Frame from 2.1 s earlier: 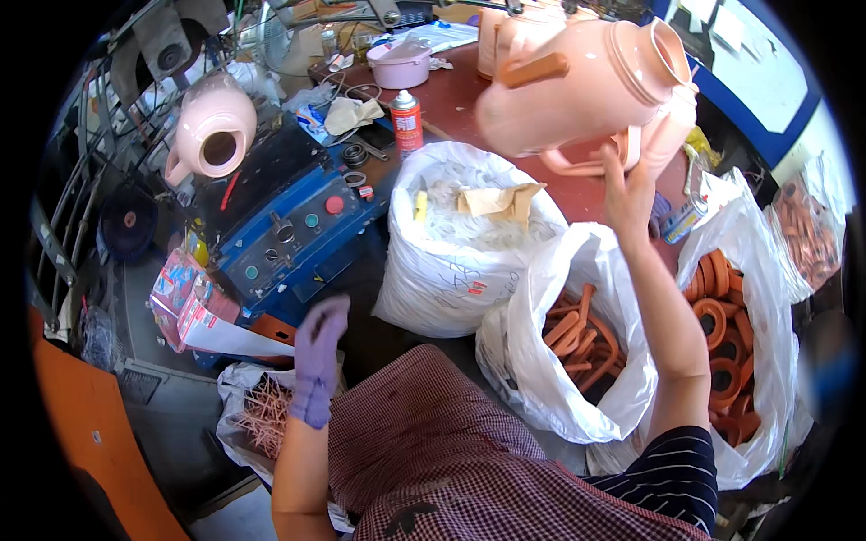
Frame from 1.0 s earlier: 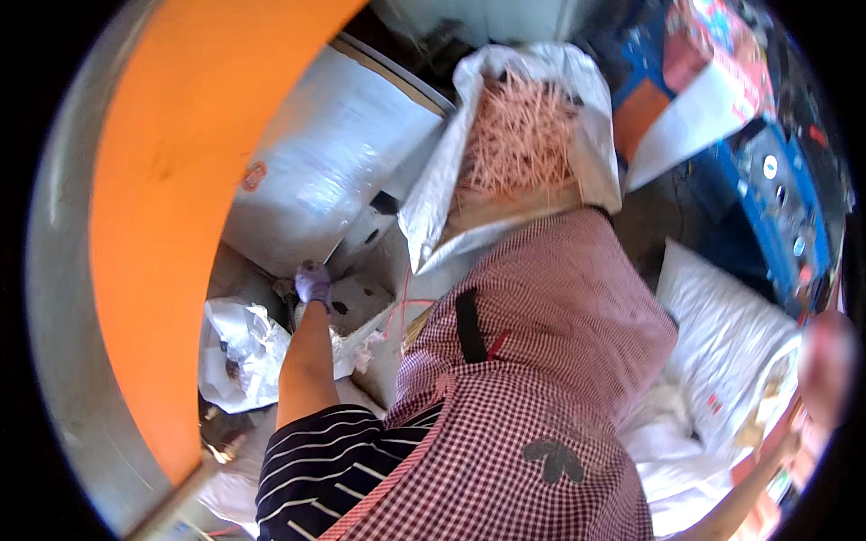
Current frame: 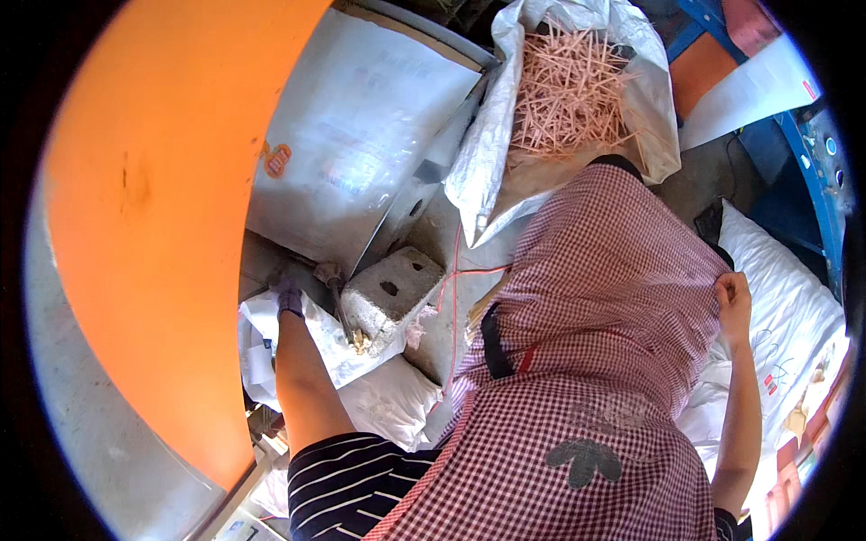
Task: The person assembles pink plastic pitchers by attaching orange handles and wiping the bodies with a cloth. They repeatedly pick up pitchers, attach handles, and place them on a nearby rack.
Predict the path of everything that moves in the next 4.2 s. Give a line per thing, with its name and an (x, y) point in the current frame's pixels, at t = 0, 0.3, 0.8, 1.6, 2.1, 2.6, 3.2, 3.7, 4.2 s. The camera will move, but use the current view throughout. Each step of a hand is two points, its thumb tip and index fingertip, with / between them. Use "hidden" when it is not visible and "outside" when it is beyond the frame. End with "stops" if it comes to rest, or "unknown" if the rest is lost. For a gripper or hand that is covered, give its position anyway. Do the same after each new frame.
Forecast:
metal rod with cloth swab tip: hidden (347, 305) (342, 280) (342, 219) (360, 231) (356, 248) (254, 252) (323, 240) (265, 265)
left hand: (289, 268)/(285, 267) (336, 272)/(328, 268) (349, 297)/(345, 297) (352, 242)/(338, 230) (362, 251)/(353, 240) (360, 274)/(356, 268) (262, 231)/(268, 234) (341, 284)/(330, 274) (277, 258)/(281, 260)
right hand: (720, 287)/(721, 286) (722, 266)/(721, 265) (708, 253)/(710, 256) (712, 251)/(716, 264) (712, 243)/(717, 259) (712, 245)/(717, 258) (719, 248)/(723, 266) stops

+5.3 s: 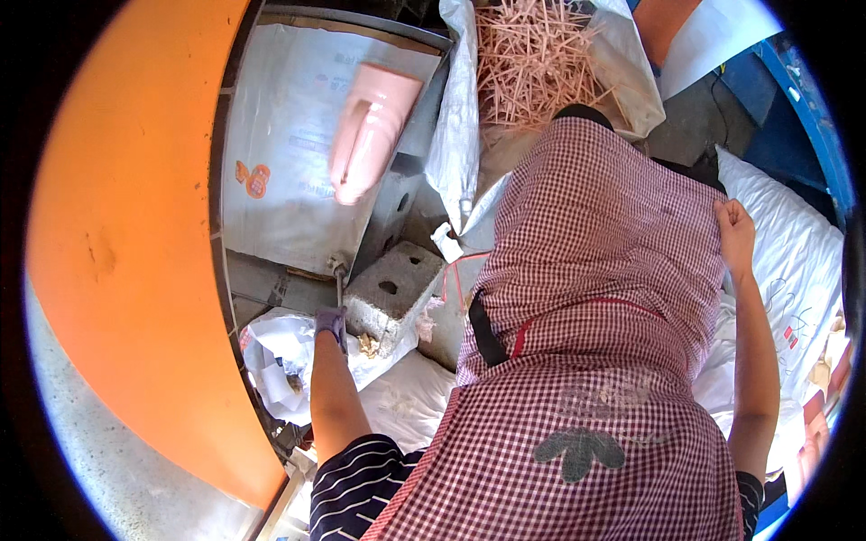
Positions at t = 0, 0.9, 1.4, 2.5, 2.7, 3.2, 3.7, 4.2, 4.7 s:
pink pitcher body, second: (371, 133) (371, 149) (630, 216) (591, 176) (563, 133) (605, 151) (656, 212) (607, 207) (601, 153)
metal rod with cloth swab tip: (340, 291) (342, 300) (345, 311) (345, 311) hidden hidden hidden hidden hidden
left hand: (338, 298)/(336, 301) (361, 197)/(336, 171) (567, 224)/(546, 165) (531, 149)/(524, 114) (493, 136)/(494, 126) (523, 137)/(524, 123) (596, 155)/(596, 109) (534, 174)/(531, 124) (535, 178)/(527, 126)
right hand: (718, 202)/(723, 222) (720, 200)/(725, 223) (733, 229)/(725, 223) (718, 211)/(714, 217) (721, 223)/(717, 227) (731, 234)/(726, 235) (818, 239)/(796, 199) (770, 204)/(768, 178) unknown

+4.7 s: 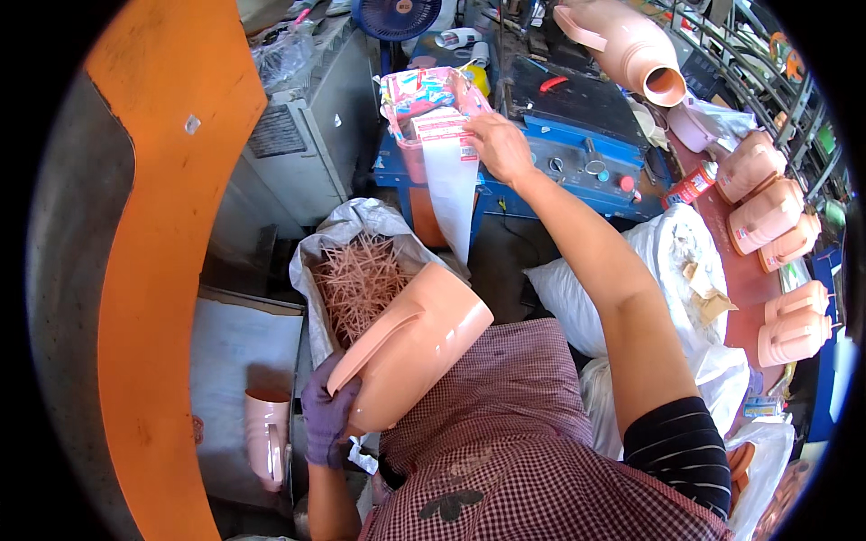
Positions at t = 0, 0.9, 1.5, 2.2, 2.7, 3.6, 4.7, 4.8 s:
pink pitcher body, second: (410, 346) (424, 341) (438, 349) (430, 353) (451, 330) (480, 330) (499, 399) (472, 389)
small red and white sticker: hidden (435, 137) (505, 292) (479, 315) (497, 310) hidden hidden hidden
thin pink plastic sprue: hidden (328, 429) (334, 432) (335, 442) (331, 396) (292, 255) (465, 431) hidden
left hand: (356, 382)/(345, 356) (391, 399)/(376, 373) (423, 410)/(414, 383) (432, 417)/(422, 391) (417, 407)/(411, 379) (296, 252)/(358, 214) (478, 428)/(504, 289) (467, 417)/(462, 270)
right hand: (472, 139)/(469, 133) (458, 143)/(455, 136) (512, 284)/(519, 285) (484, 308)/(492, 305) (514, 295)/(501, 298) (553, 383)/(547, 362) (492, 446)/(490, 416) (537, 425)/(531, 398)

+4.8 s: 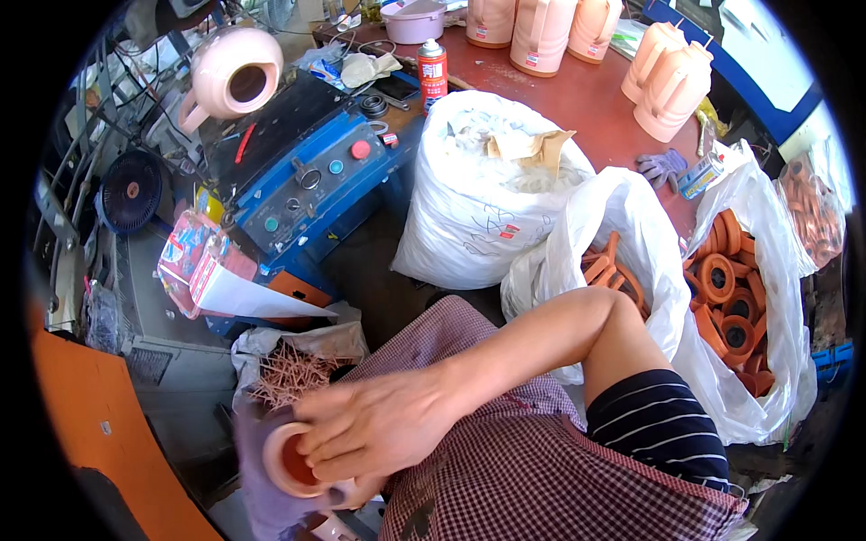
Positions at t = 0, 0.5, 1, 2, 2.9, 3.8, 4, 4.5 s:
pink pitcher body, second: (318, 463) (246, 410) (329, 340) (324, 345) (328, 350) (323, 371) stops
crumpled brown paper: (529, 147) (522, 147) (489, 130) (495, 140) (489, 126) (479, 136) stops
left hand: (332, 482)/(245, 397) (245, 435)/(154, 440) (340, 385)/(264, 334) (316, 383)/(246, 343) (324, 381)/(259, 335) (406, 365)/(336, 331) (409, 363)/(345, 326) (412, 363)/(353, 323)
right hand: (362, 467)/(336, 454) (521, 150)/(508, 128) (487, 129)/(488, 129) (499, 167)/(482, 142) (504, 135)/(497, 136) (385, 377)/(365, 378) (394, 376)/(382, 375) (382, 373)/(368, 367)

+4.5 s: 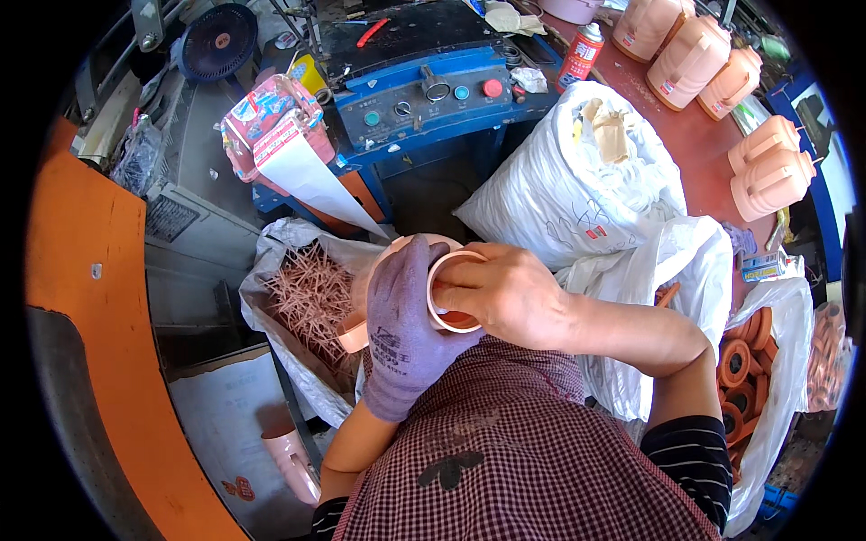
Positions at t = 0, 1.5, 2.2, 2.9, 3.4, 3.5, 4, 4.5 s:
pink pitcher body, first: hidden (593, 218) (589, 308) (576, 280) (599, 318) (598, 329) (498, 287) (425, 241)
pink pitcher body, second: (422, 287) (210, 70) outside outside outside stops
round orange pitcher base: hidden hidden hidden hidden hidden hidden (708, 399) (532, 387)
left hand: (486, 314)/(451, 249) (190, 141)/(43, 206) outside outside (411, 4)/outside (490, 95)/(534, 15) (454, 228)/(452, 152) (359, 310)/(326, 272)
right hand: (459, 312)/(450, 301) (642, 271)/(666, 202) (598, 276)/(612, 235) (581, 253)/(597, 210) (585, 284)/(615, 233) (600, 293)/(634, 238) (701, 401)/(717, 392) (553, 362)/(545, 345)

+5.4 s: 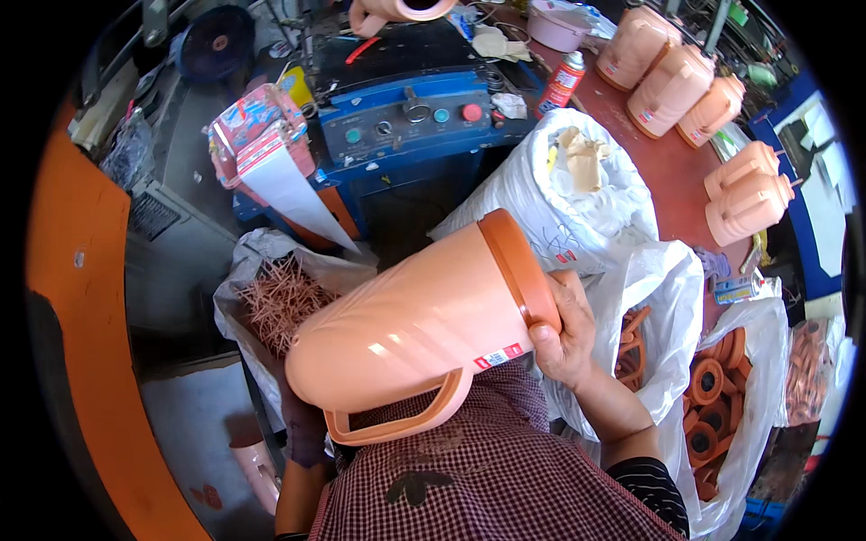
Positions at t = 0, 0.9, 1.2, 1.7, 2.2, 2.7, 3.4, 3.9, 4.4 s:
pink pitcher body, first: (413, 325) (436, 332) (464, 329) (507, 351) (527, 384) (447, 349) (522, 361) (524, 358) (515, 346)
round orange pitcher base: (521, 275) (530, 364) (548, 363) hidden hidden hidden hidden hidden hidden
orange U-shaped carry handle: hidden hidden (643, 308) (677, 143) (698, 192) (522, 154) (529, 172) (512, 174) (483, 169)
orange handle insert strip: hidden hidden hidden (642, 200) (574, 254) (506, 303) hidden hidden hidden
left hand: (295, 368)/(302, 351) (353, 298)/(319, 219) (386, 334)/(351, 207) (496, 403)/(510, 298) (512, 442)/(555, 347) (449, 385)/(368, 260) (463, 287)/(448, 230) (461, 277)/(484, 267) (464, 269)/(480, 274)
right hand: (525, 325)/(531, 273) (610, 340)/(611, 335) (662, 323)/(661, 321) (623, 214)/(610, 204) (563, 153)/(541, 144) (524, 248)/(487, 260) (580, 284)/(573, 305) (577, 284)/(575, 304) (578, 262)/(541, 266)

